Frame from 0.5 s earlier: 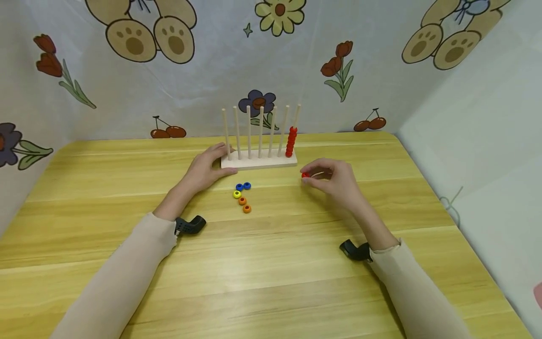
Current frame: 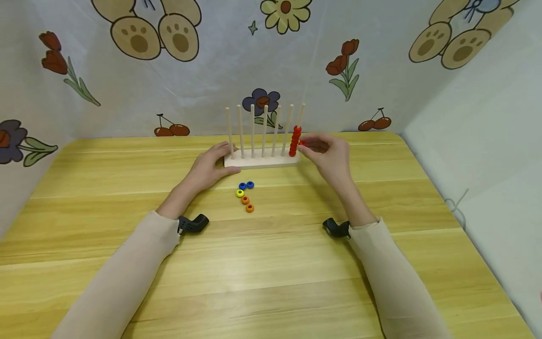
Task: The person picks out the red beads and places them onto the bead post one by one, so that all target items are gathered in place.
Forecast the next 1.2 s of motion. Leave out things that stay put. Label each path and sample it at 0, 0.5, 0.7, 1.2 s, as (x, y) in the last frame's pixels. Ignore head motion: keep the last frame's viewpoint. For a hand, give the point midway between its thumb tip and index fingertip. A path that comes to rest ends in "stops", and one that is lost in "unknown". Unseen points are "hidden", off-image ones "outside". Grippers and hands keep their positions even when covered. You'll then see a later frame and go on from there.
red bead: (303, 143) (310, 101) (304, 98) (299, 118)
right hand: (303, 141) (313, 100) (307, 94) (306, 100)

